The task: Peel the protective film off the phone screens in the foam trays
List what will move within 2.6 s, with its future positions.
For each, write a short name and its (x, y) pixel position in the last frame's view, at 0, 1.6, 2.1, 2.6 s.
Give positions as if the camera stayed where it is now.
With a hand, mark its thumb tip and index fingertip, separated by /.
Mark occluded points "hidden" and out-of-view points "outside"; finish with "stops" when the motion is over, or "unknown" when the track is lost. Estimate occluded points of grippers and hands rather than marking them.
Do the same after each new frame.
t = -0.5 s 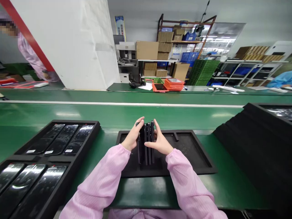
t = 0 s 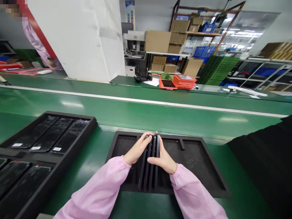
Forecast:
dark phone with gold camera rings: (143, 163) (155, 157) (147, 154) (149, 170)
dark phone with blue camera rings: (148, 163) (157, 155) (150, 154) (154, 171)
dark phone with blue camera rings: (152, 163) (160, 154) (154, 154) (156, 169)
dark phone with blue camera rings: (156, 163) (163, 154) (157, 154) (160, 169)
left hand: (152, 135)/(154, 136) (159, 172)/(182, 192) (160, 172)/(147, 131) (166, 196)/(156, 146)

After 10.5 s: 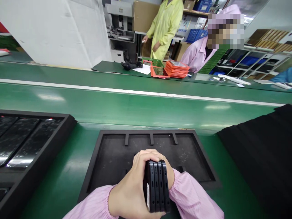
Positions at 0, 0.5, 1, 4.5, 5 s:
dark phone with gold camera rings: (151, 186) (149, 183) (148, 183) (144, 190) (132, 185)
dark phone with blue camera rings: (156, 186) (154, 184) (153, 183) (149, 190) (136, 186)
dark phone with blue camera rings: (161, 186) (159, 184) (157, 183) (154, 190) (140, 187)
dark phone with blue camera rings: (165, 186) (163, 184) (162, 184) (158, 189) (145, 189)
left hand: (163, 210)/(159, 163) (161, 207)/(159, 161) (161, 207)/(157, 160) outside/(154, 168) (139, 148)/(143, 139)

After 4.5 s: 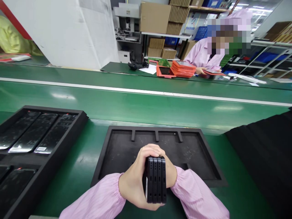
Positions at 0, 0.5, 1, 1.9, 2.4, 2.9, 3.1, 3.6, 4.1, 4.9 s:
dark phone with gold camera rings: (150, 179) (139, 175) (134, 176) (139, 153) (137, 158) (140, 158) (141, 157) (141, 156) (142, 159) (142, 163)
dark phone with blue camera rings: (155, 179) (143, 176) (138, 178) (144, 152) (142, 158) (144, 158) (145, 157) (146, 156) (146, 159) (146, 163)
dark phone with blue camera rings: (159, 179) (146, 177) (142, 180) (148, 152) (147, 158) (149, 158) (149, 157) (150, 156) (150, 159) (151, 163)
dark phone with blue camera rings: (163, 179) (151, 179) (146, 181) (152, 152) (151, 158) (154, 158) (154, 157) (154, 156) (155, 160) (156, 163)
left hand: (164, 208)/(160, 158) (146, 142)/(149, 135) (155, 143)/(154, 147) (149, 135)/(146, 121) (149, 139)/(146, 130) (144, 132)/(147, 129) (142, 129)/(147, 128) (143, 129)/(144, 130) (144, 132)/(146, 130) (144, 149)/(146, 134)
right hand: (143, 179)/(146, 153) (146, 179)/(146, 160) (147, 171)/(142, 168) (154, 156)/(146, 139) (153, 150)/(148, 126) (151, 140)/(150, 127) (154, 135)/(150, 126) (154, 135)/(150, 126) (157, 138)/(153, 128) (154, 146)/(153, 131)

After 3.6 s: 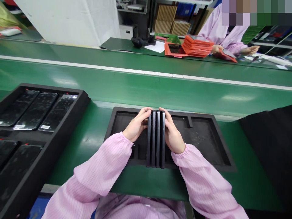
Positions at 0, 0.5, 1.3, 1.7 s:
dark phone with gold camera rings: (149, 139) (149, 141) (150, 144) (151, 145)
dark phone with blue camera rings: (153, 139) (155, 141) (155, 145) (156, 145)
dark phone with blue camera rings: (158, 139) (159, 142) (160, 145) (162, 145)
dark phone with blue camera rings: (163, 139) (164, 142) (166, 145) (167, 146)
left hand: (151, 110)/(153, 112) (153, 113)/(155, 112) (153, 130)/(156, 115) (158, 131)/(157, 115)
right hand: (163, 118)/(159, 108) (167, 121)/(163, 110) (165, 128)/(163, 112) (162, 127)/(164, 113)

